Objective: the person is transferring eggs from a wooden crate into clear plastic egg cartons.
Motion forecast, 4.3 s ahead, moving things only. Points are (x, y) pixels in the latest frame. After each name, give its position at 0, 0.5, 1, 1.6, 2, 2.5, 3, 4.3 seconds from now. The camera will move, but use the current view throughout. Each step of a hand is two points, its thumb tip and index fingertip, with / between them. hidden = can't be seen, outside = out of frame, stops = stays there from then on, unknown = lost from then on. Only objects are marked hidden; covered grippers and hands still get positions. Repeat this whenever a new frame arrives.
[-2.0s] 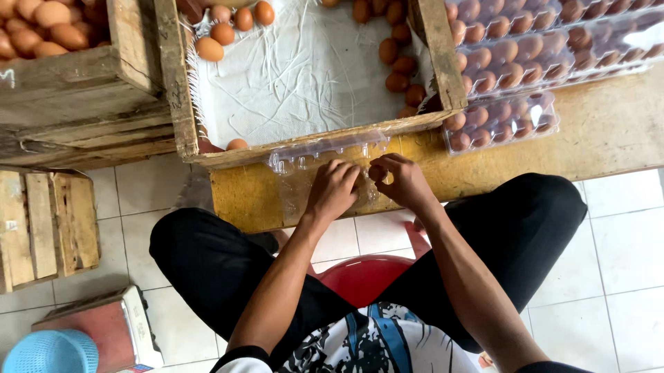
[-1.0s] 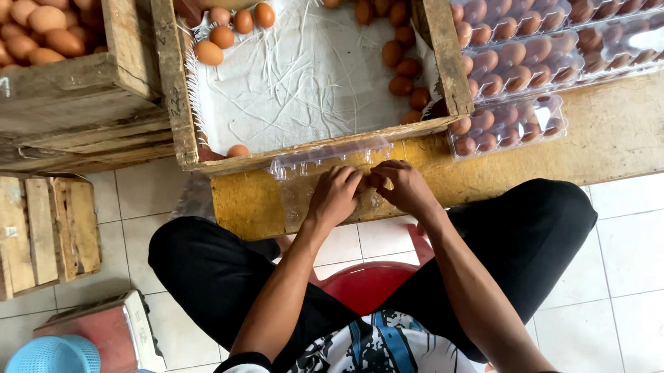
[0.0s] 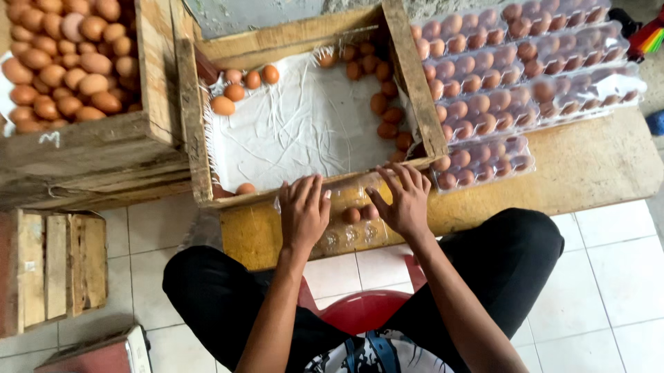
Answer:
brown egg: (379, 104) (379, 104) (375, 101) (371, 97) (368, 94) (346, 142) (333, 219) (325, 219)
brown egg: (326, 58) (326, 58) (328, 61) (332, 64) (321, 78) (315, 144) (307, 221) hidden
left hand: (328, 193)/(321, 176) (320, 145)/(316, 134) (337, 70)/(332, 45) (343, 69)/(326, 44) (323, 72)/(318, 68) (311, 138)/(309, 117) (309, 233)/(308, 208) (308, 230)/(316, 211)
right hand: (370, 190)/(377, 170) (373, 137)/(379, 132) (370, 126)/(371, 115) (365, 112)/(367, 106) (372, 81)/(369, 77) (353, 131)/(347, 120) (332, 233)/(326, 215) (328, 225)/(321, 214)

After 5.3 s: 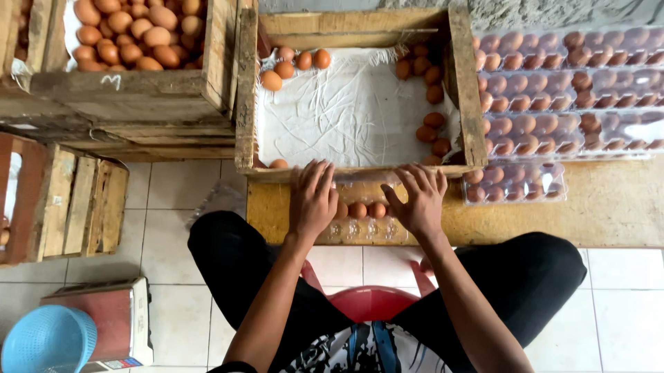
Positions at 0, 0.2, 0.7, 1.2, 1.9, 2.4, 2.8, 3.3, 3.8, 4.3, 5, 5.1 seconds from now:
brown egg: (322, 59) (322, 59) (322, 59) (325, 55) (340, 72) (313, 152) (298, 207) (318, 209) stops
brown egg: (404, 68) (404, 68) (404, 68) (404, 70) (403, 74) (371, 137) (341, 205) (326, 233) (320, 231) stops
left hand: (330, 184)/(334, 166) (329, 172)/(328, 157) (332, 90)/(328, 67) (331, 72)/(331, 49) (333, 57)/(350, 67) (312, 131)/(322, 139) (309, 217)/(305, 196) (320, 222)/(322, 202) (318, 223)/(324, 204) (310, 218)/(314, 203) (322, 220)/(322, 203) (322, 218)/(322, 203)
right hand: (385, 186)/(394, 170) (388, 170)/(395, 164) (393, 81)/(401, 71) (396, 81)/(395, 69) (412, 72)/(403, 67) (378, 129)/(373, 124) (333, 216)/(338, 192) (321, 242)/(328, 219) (321, 242)/(321, 223) stops

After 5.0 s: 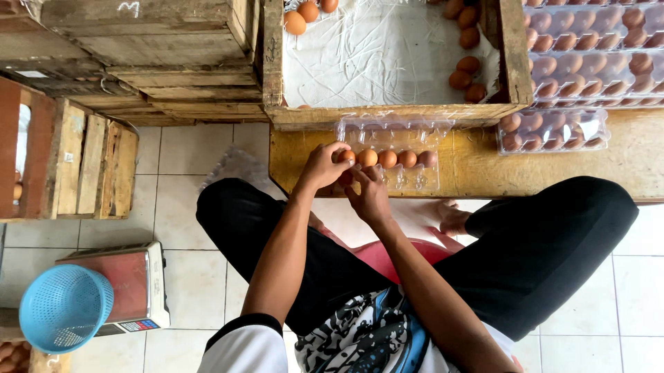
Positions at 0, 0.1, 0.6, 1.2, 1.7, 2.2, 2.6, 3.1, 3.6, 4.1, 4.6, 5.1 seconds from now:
light brown egg: (295, 23) (295, 23) (295, 23) (295, 23) (295, 23) (295, 23) (306, 15) (324, 4) (348, 54) (359, 163) hidden hidden
brown egg: (328, 4) (328, 4) (328, 4) (328, 4) (328, 4) (328, 4) (326, 7) outside (399, 48) (405, 148) (384, 179) (382, 179)
left hand: (352, 164)/(351, 148) (352, 162)/(351, 148) (352, 162)/(350, 148) (321, 137)/(317, 157) (314, 79)/(316, 65) (310, 32)/(297, 8) (302, 27)/(291, 8) outside (347, 46)/(343, 31) (369, 176)/(362, 146) (366, 185)/(369, 171) (361, 181)/(370, 171)
right hand: (348, 188)/(348, 171) (347, 189)/(348, 170) (346, 189)/(349, 170) (368, 150)/(373, 160) (390, 71)/(392, 64) (335, 7)/outside (325, 7)/outside outside (414, 34)/(402, 35) (404, 157)/(413, 131) (383, 190)/(381, 170) (382, 190)/(380, 176)

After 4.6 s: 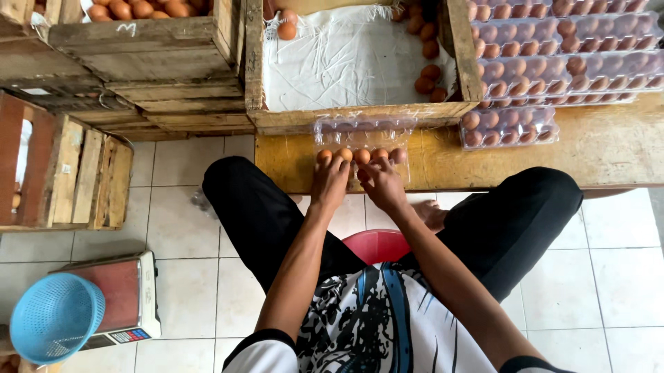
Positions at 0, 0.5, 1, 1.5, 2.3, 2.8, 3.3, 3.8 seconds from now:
brown egg: (286, 31) (286, 31) (286, 31) (286, 31) (285, 25) (304, 22) (326, 19) (363, 53)
brown egg: hidden hidden hidden hidden hidden hidden (400, 6) (382, 55)
left hand: (345, 179)/(347, 165) (340, 175)/(348, 166) (354, 183)/(352, 162) (340, 120)/(336, 126) (293, 35)/(289, 12) (292, 39)/(290, 28) (322, 4)/(320, 7) (370, 40)/(370, 35)
right hand: (362, 184)/(358, 165) (361, 183)/(359, 171) (364, 182)/(365, 163) (383, 116)/(386, 104) (389, 18)/(384, 3) (388, 21)/(387, 6) (405, 3)/(397, 13) (384, 52)/(378, 51)

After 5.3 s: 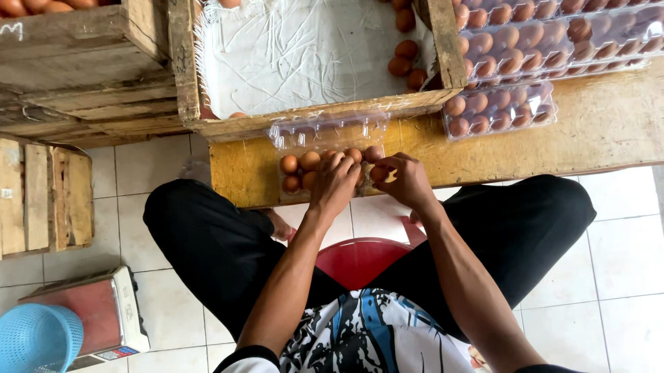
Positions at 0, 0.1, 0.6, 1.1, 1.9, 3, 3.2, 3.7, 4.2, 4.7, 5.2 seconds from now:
clear plastic egg carton: (331, 163) (331, 163) (331, 163) (331, 163) (334, 168) (331, 173) (330, 172) (331, 164) (335, 161) (347, 161) (356, 161)
brown egg: (379, 174) (378, 175) (379, 179) (381, 183) (405, 208) stops
left hand: (352, 176)/(355, 170) (352, 176)/(354, 171) (351, 177)/(356, 170) (353, 184)/(355, 174) (344, 152)/(327, 128) (373, 193)/(371, 196) (364, 184)/(347, 193) (367, 176)/(345, 182) (364, 178)/(349, 179) (359, 173)/(339, 182) (351, 178)/(327, 185)
right hand: (379, 184)/(375, 165) (378, 184)/(374, 165) (377, 185)/(372, 166) (376, 186)/(373, 168) (404, 131)/(394, 119) (383, 167)/(380, 146) (385, 165)/(381, 144) (382, 161)/(382, 143) (369, 178)/(383, 140) (379, 177)/(408, 153) (395, 170)/(415, 156)

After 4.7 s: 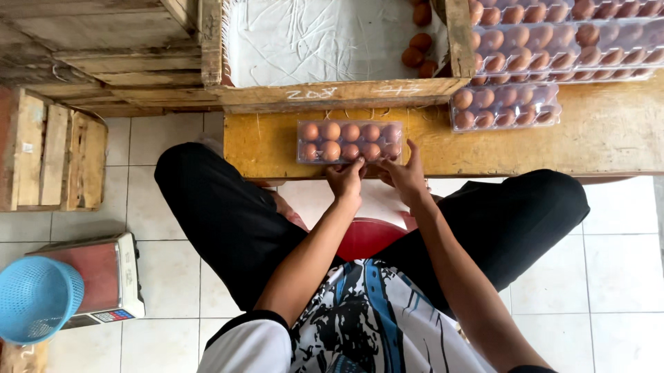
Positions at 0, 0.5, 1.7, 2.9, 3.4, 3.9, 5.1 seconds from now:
clear plastic egg carton: (350, 143) (358, 144) (368, 141) (367, 142) (367, 143) (399, 160) (517, 98)
pale brown egg: (391, 133) (391, 133) (391, 133) (411, 118) (432, 116) (505, 114) outside
brown egg: (370, 133) (370, 133) (370, 133) (390, 120) (411, 120) (485, 118) outside
brown egg: (351, 133) (351, 133) (351, 133) (371, 120) (394, 120) (471, 117) outside
brown egg: (330, 131) (330, 131) (330, 131) (352, 121) (374, 121) (453, 117) outside
brown egg: (309, 132) (309, 132) (309, 132) (332, 124) (353, 125) (430, 122) outside
brown egg: (308, 151) (308, 151) (308, 151) (333, 143) (357, 144) hidden outside
light brown egg: (330, 151) (330, 151) (330, 151) (353, 139) (379, 140) (461, 133) outside
brown egg: (350, 152) (350, 152) (350, 152) (373, 138) (398, 139) (480, 132) outside
brown egg: (370, 151) (370, 151) (370, 151) (390, 137) (418, 137) (500, 128) outside
left hand: (361, 155)/(340, 164) (352, 159)/(329, 165) (343, 157)/(323, 166) (323, 143)/(315, 136) (337, 147)/(323, 142) (373, 169)/(353, 159) (500, 119)/(465, 93)
right hand: (379, 159)/(409, 140) (395, 156)/(416, 145) (363, 164)/(365, 170) (390, 140)/(389, 149) (398, 134)/(419, 123) (437, 147)/(458, 141) (579, 72)/(591, 75)

